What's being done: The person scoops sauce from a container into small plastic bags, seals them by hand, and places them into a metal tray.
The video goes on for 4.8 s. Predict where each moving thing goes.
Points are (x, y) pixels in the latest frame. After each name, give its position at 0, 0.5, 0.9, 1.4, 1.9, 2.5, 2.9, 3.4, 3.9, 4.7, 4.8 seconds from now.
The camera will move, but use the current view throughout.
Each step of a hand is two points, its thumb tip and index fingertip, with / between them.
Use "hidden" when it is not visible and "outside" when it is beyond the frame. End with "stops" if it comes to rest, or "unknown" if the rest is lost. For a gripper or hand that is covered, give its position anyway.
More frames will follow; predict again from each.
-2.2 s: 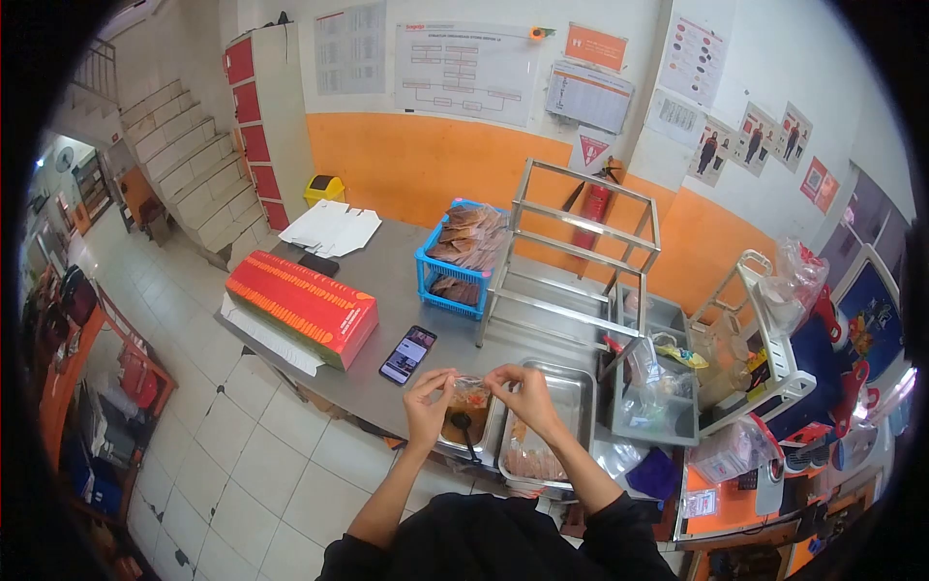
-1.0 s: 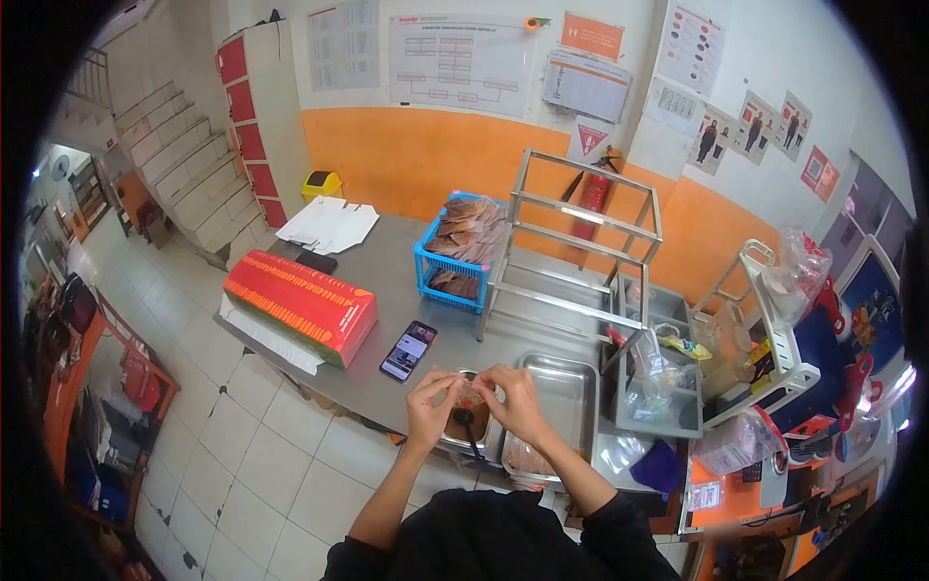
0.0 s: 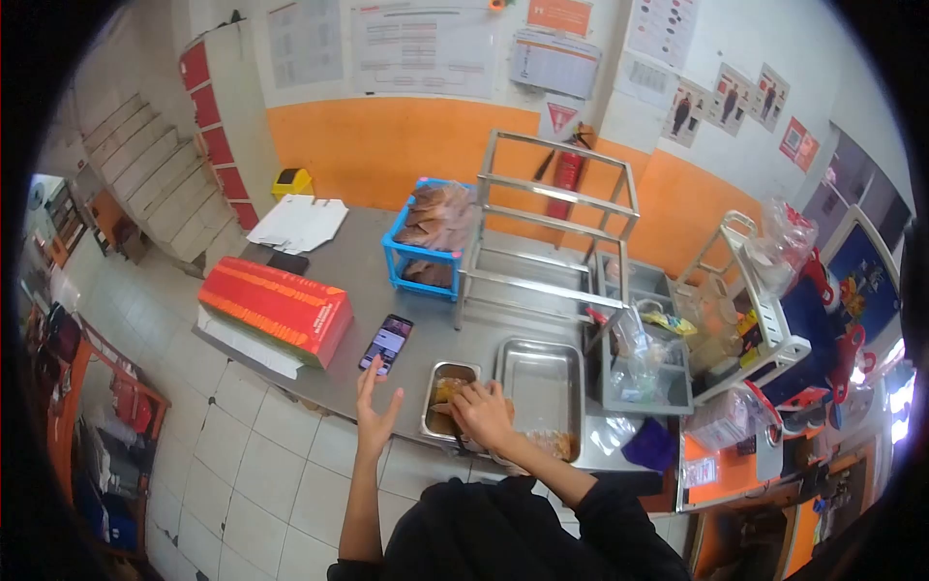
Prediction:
small clear plastic sauce bag: (546, 411) (626, 422) (643, 444) (561, 404) (517, 409) stops
small clear plastic sauce bag: hidden hidden hidden hidden hidden (619, 430) (541, 431) (500, 433) (478, 426) (461, 420) (437, 416)
left hand: (400, 391)/(377, 355) (419, 377)/(409, 350) (435, 384)/(423, 359) (403, 395)/(390, 371) (364, 397)/(359, 378) (447, 410)/(448, 406) (527, 426)/(528, 414) (497, 424)/(489, 417) (491, 432)/(486, 421) (459, 436)/(457, 428) (430, 431)/(423, 423)
right hand: (453, 410)/(458, 405) (627, 416)/(626, 415) (636, 451)/(643, 448) (573, 405)/(574, 407) (587, 405)/(591, 411) (616, 432)/(623, 424) (558, 430)/(545, 418) (496, 443)/(508, 423) (495, 438)/(500, 433) (468, 421)/(482, 424) (469, 427)/(474, 414)

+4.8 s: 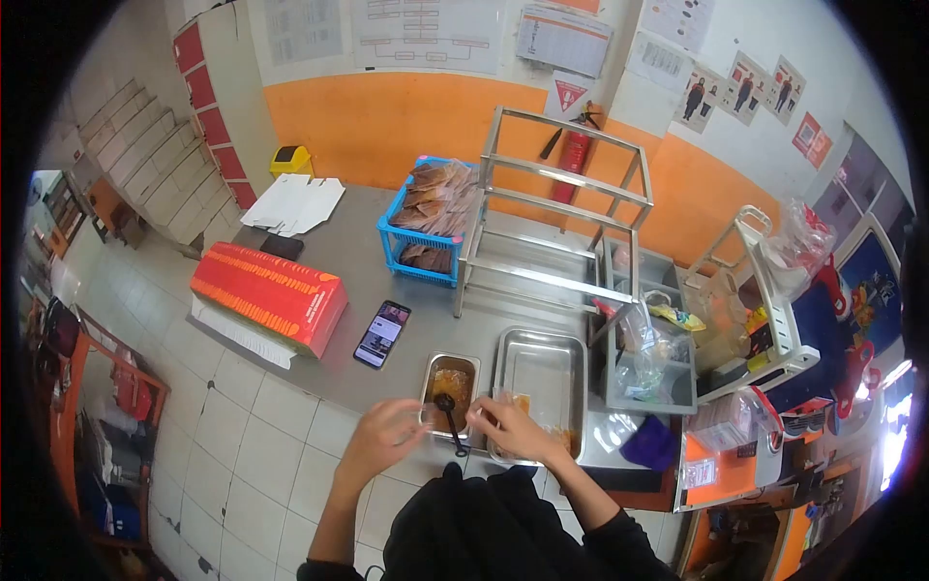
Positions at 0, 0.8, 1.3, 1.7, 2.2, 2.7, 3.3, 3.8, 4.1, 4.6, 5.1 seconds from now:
small clear plastic sauce bag: (433, 420) (414, 450) (419, 457) (419, 457) (420, 459) (420, 460) (420, 462) (407, 454) (395, 448) (387, 447) (387, 448)
black ladle: (451, 421) (453, 407) (466, 415) (445, 417) (465, 407) (475, 406) (465, 410) (476, 407) (479, 407) (474, 418) (474, 413)
left hand: (425, 436)/(417, 427) (417, 463)/(417, 434) (419, 468)/(418, 433) (421, 471)/(418, 434) (422, 471)/(418, 432) (421, 471)/(418, 431) (422, 472)/(418, 431) (417, 464)/(408, 437) (410, 458)/(401, 452) (402, 455)/(380, 430) (399, 452)/(388, 435)
right hand: (467, 431)/(472, 415) (444, 439)/(448, 432) (495, 404)/(481, 413) (461, 438)/(460, 435) (500, 388)/(486, 399) (525, 391)/(509, 400) (497, 391)/(485, 402) (522, 387)/(511, 395) (525, 391)/(514, 399) stops

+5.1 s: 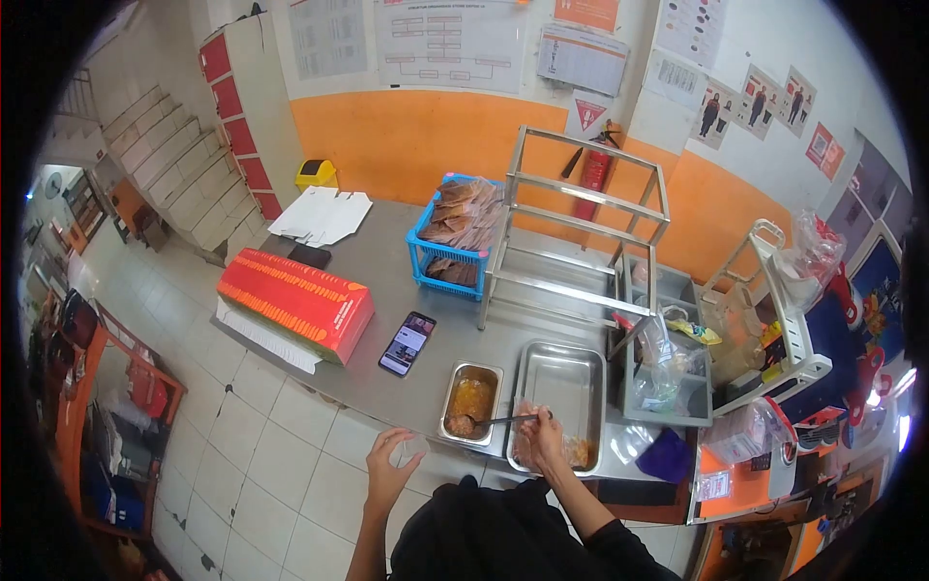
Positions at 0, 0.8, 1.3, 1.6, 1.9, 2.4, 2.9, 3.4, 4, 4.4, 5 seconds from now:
small clear plastic sauce bag: (409, 450) (433, 403) (455, 404) (456, 417) (457, 413) (461, 401) (445, 403) (465, 408) (464, 411) (472, 412) (525, 420)
black ladle: (495, 421) (521, 377) (484, 357) (434, 393) (436, 391) (470, 377) (486, 401) (484, 442) stops
left hand: (421, 454)/(411, 437) (452, 415)/(431, 364) (467, 414)/(445, 359) (464, 408)/(444, 362) (463, 407)/(440, 357) (469, 408)/(439, 354) (454, 408)/(421, 367) (454, 401)/(451, 382) (448, 401)/(452, 393) (460, 406)/(461, 396) (510, 412)/(504, 383)
right hand: (544, 406)/(531, 413) (568, 336)/(558, 349) (490, 301)/(494, 318) (421, 401)/(425, 385) (427, 405)/(433, 392) (464, 353)/(475, 356) (517, 387)/(510, 385) (484, 391)/(483, 387) (483, 404)/(483, 399) (483, 407)/(484, 402) (530, 412)/(531, 405)

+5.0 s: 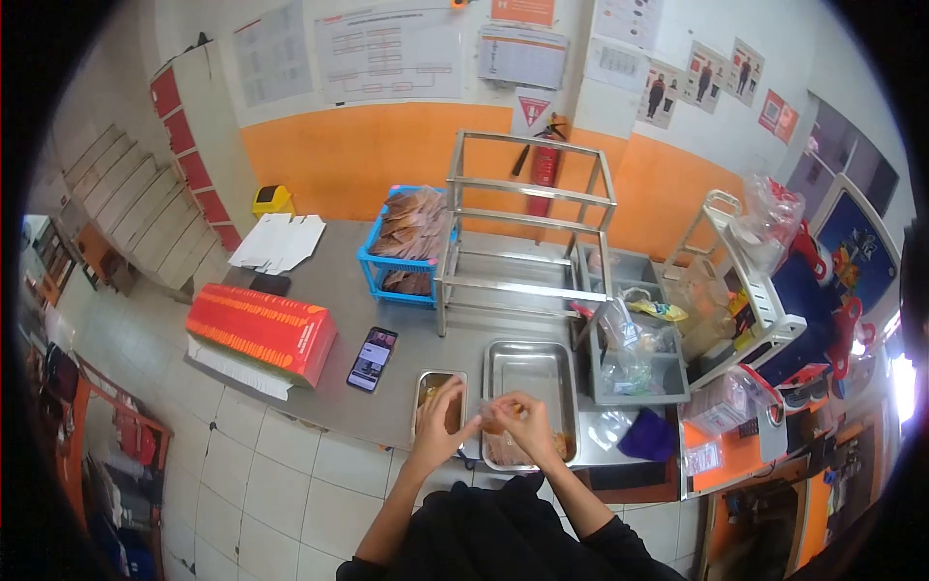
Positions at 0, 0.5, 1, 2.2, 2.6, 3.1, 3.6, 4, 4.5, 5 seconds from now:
small clear plastic sauce bag: (493, 420) (529, 412) stops
small clear plastic sauce bag: hidden hidden (607, 428) (460, 435) (454, 436) (453, 431) (449, 434) (442, 434) (452, 457) (384, 454)
black ladle: (462, 453) (462, 453) (462, 453) (462, 453) (462, 453) (462, 453) (462, 453) (462, 453) (462, 453) (442, 425)
left hand: (474, 414)/(463, 386) (473, 423)/(451, 380) (485, 429)/(481, 402) (457, 429)/(452, 421) (454, 436)/(449, 425) (452, 435)/(451, 425) (451, 437)/(448, 430) (452, 446)/(442, 437) (449, 453)/(450, 446) (392, 455)/(386, 447)
right hand: (494, 411)/(494, 404) (599, 420)/(607, 411) (602, 428)/(609, 417) (457, 449)/(461, 428) (461, 446)/(457, 438) (463, 442)/(459, 434) (454, 450)/(457, 439) (453, 451)/(466, 453) (464, 439)/(476, 437) (448, 454)/(457, 447)

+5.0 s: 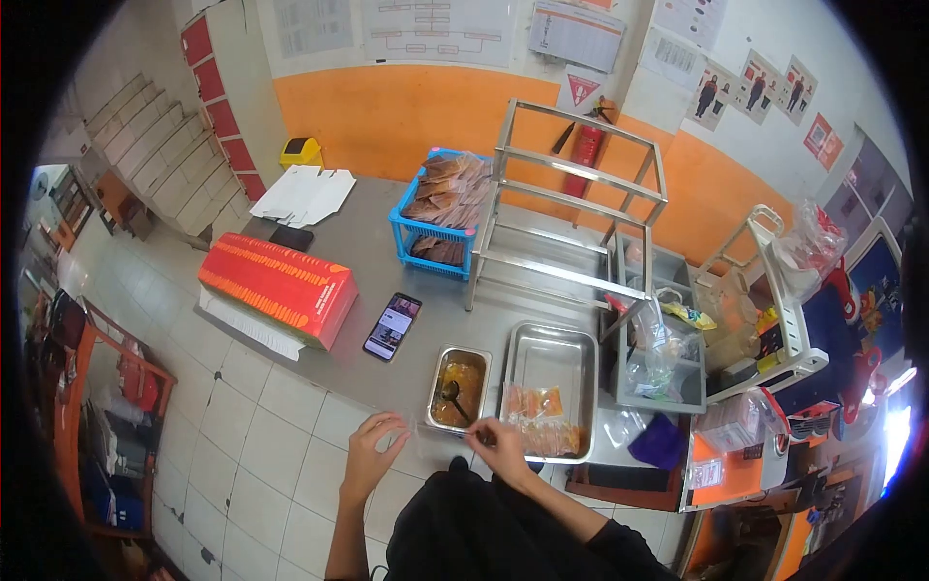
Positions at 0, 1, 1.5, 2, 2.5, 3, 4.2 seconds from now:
small clear plastic sauce bag: (398, 434) (405, 435) (408, 432) (417, 426) (435, 443) (424, 449) (417, 443)
left hand: (406, 436)/(401, 426) (409, 432)/(401, 429) (409, 431)/(401, 427) (418, 432)/(412, 429) (445, 456)/(443, 443) (430, 457)/(424, 450) (425, 453)/(411, 426)
right hand: (465, 440)/(474, 433) (497, 402)/(494, 404) (490, 400)/(494, 387) (460, 437)/(461, 427) (454, 438)/(460, 430) (494, 425)/(520, 409) (507, 402)/(497, 404)

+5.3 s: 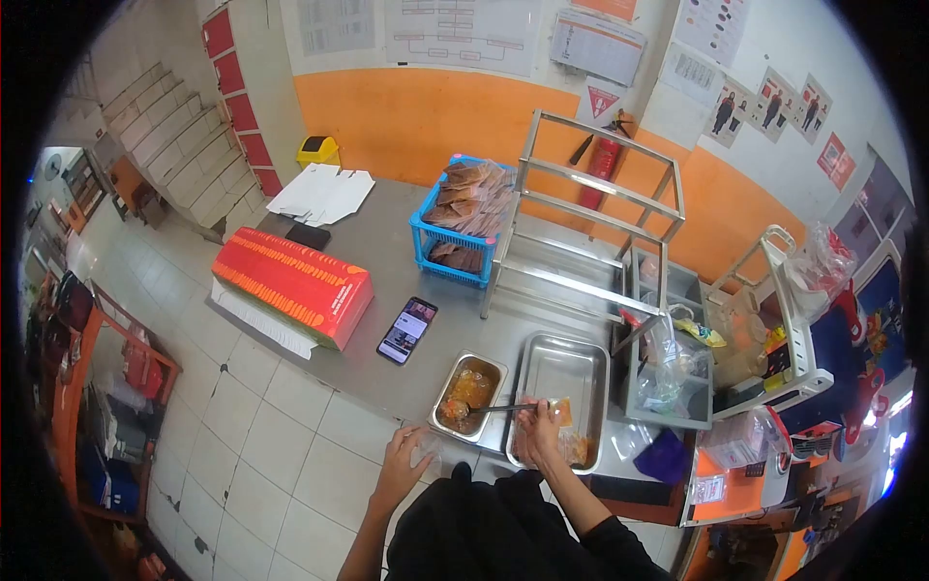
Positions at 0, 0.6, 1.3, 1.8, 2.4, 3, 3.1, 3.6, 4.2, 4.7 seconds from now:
right hand: (543, 399)/(531, 402) (513, 403)/(505, 406) (535, 391)/(525, 396) (547, 396)/(537, 402) (530, 400)/(519, 403) (532, 389)/(523, 395) (535, 390)/(525, 396) (546, 413)/(534, 415) (538, 420)/(524, 423) (542, 415)/(533, 417)

